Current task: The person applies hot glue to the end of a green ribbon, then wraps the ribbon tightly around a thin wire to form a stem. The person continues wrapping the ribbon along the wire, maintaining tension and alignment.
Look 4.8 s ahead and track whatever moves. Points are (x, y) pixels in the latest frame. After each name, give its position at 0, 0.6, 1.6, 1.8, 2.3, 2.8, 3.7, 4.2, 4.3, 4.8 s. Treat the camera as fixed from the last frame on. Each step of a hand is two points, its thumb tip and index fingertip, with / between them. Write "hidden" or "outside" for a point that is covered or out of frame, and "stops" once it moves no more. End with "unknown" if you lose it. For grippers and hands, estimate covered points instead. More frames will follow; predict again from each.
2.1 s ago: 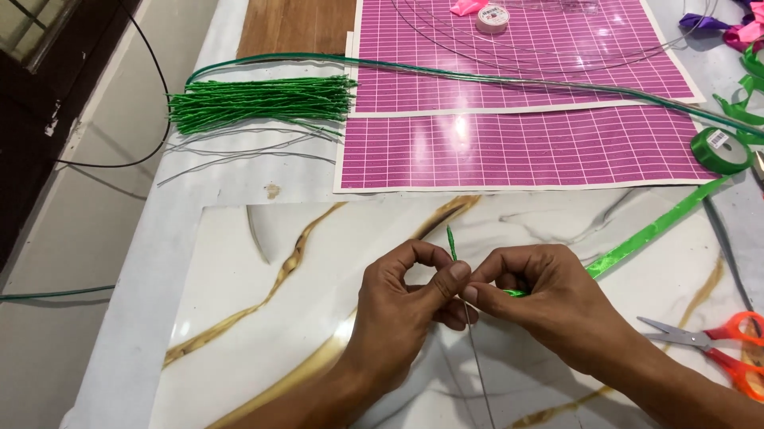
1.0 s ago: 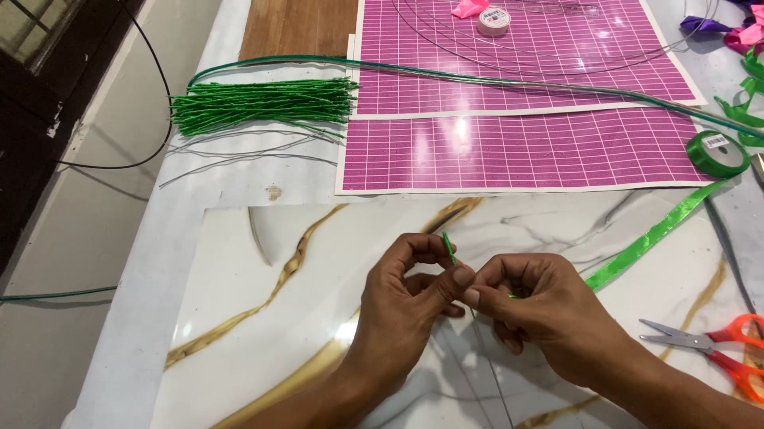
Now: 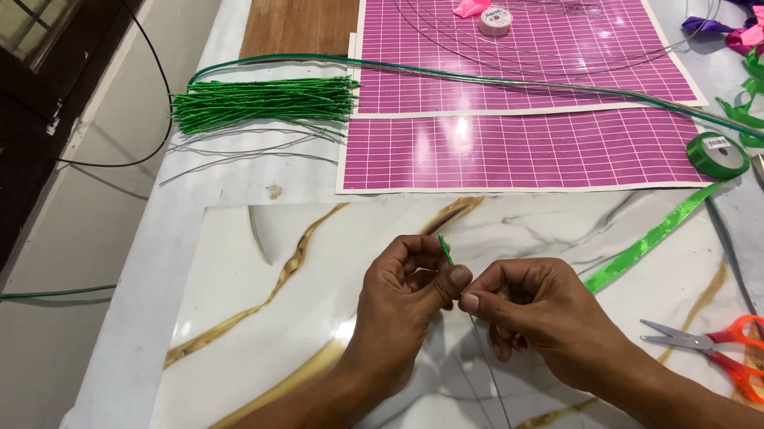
left hand: (468, 269)/(446, 252) (450, 263)/(457, 262) (451, 265)/(459, 266) (454, 265)/(466, 255) (461, 272)/(450, 265) (458, 265)/(462, 252) (449, 265)/(459, 269) (456, 267)/(445, 262) (453, 266)/(448, 260) (454, 266)/(459, 263)

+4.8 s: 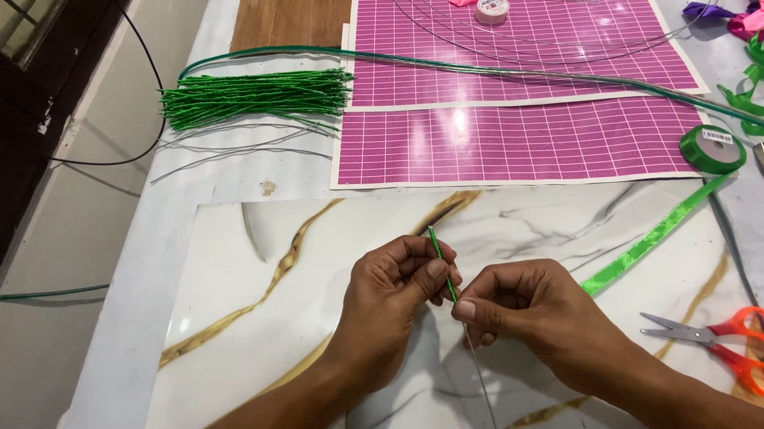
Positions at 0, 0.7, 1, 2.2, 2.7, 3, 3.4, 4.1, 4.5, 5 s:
left hand: (450, 263)/(455, 259) (456, 269)/(456, 271) (452, 268)/(466, 275) (469, 278)/(454, 271) (453, 268)/(458, 265) (448, 266)/(470, 265) (466, 276)/(457, 255) (448, 266)/(456, 259) (458, 268)/(467, 250) (456, 268)/(456, 265)

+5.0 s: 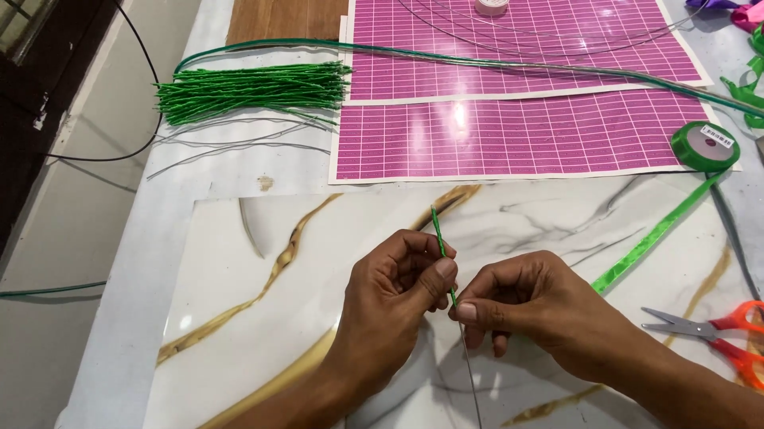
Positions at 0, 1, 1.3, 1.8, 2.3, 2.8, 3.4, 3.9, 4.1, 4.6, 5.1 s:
left hand: (455, 262)/(455, 260) (452, 264)/(469, 267) (461, 265)/(467, 247) (452, 263)/(461, 252) (461, 271)/(468, 240) (462, 268)/(456, 280) (455, 261)/(465, 266) (469, 273)/(455, 284) (467, 269)/(462, 282) (463, 270)/(458, 291) (465, 274)/(458, 297)
right hand: (455, 311)/(457, 326) (456, 319)/(455, 331) (458, 307)/(462, 319) (456, 312)/(456, 326) (457, 310)/(461, 319) (455, 307)/(459, 319) (455, 302)/(464, 323) (457, 294)/(450, 311) (459, 296)/(459, 311) (462, 295)/(462, 315) (463, 297)/(474, 319)

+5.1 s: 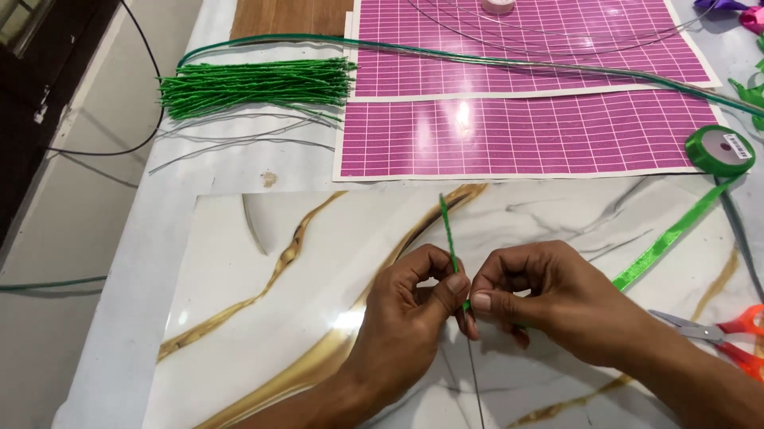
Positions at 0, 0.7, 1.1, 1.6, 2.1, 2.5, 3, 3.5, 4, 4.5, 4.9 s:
left hand: (472, 274)/(464, 297) (469, 272)/(476, 273) (473, 270)/(485, 266) (465, 263)/(465, 275) (479, 273)/(459, 270) (465, 266)/(466, 271) (478, 274)/(463, 273) (460, 265)/(472, 269) (464, 267)/(450, 273) (463, 260)/(462, 261) (464, 260)/(465, 274)
right hand: (468, 297)/(479, 319) (471, 293)/(472, 320) (469, 295)/(482, 318) (467, 298)/(472, 317) (468, 291)/(465, 306) (466, 299)/(476, 319) (467, 294)/(471, 312) (468, 301)/(466, 315) (467, 299)/(471, 315) stops

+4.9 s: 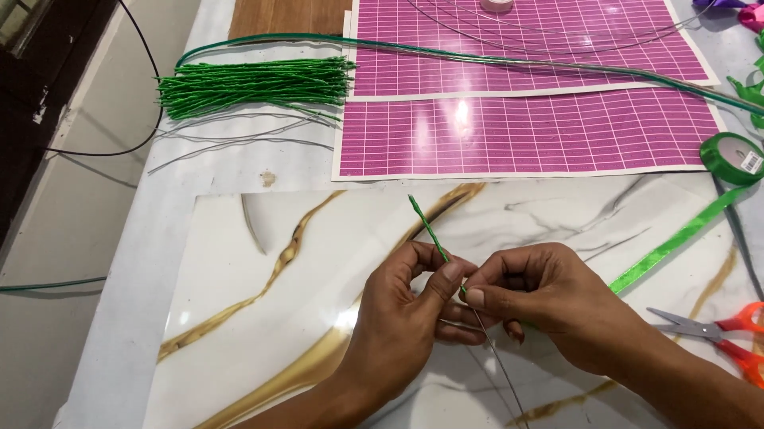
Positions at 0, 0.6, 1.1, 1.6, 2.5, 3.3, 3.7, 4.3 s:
left hand: (463, 259)/(465, 274) (475, 273)/(472, 273) (463, 266)/(472, 279) (480, 274)/(460, 279) (479, 273)/(470, 287) (485, 276)/(466, 282) (468, 268)/(477, 281) (476, 273)/(473, 285)
right hand: (467, 295)/(473, 311) (467, 292)/(479, 312) (466, 296)/(476, 319) (467, 293)/(472, 315) (462, 292)/(476, 324) (468, 296)/(463, 315) (465, 306)/(476, 333) (463, 304)/(471, 328)

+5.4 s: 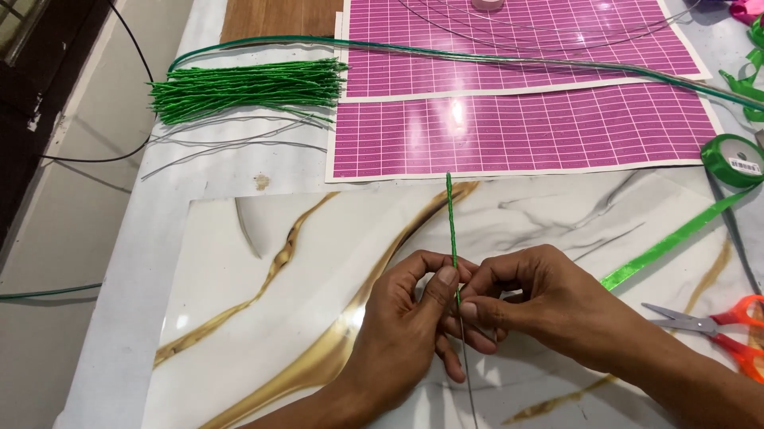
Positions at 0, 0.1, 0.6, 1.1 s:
left hand: (457, 267)/(475, 279) (459, 266)/(477, 277) (460, 266)/(472, 278) (475, 276)/(460, 284)

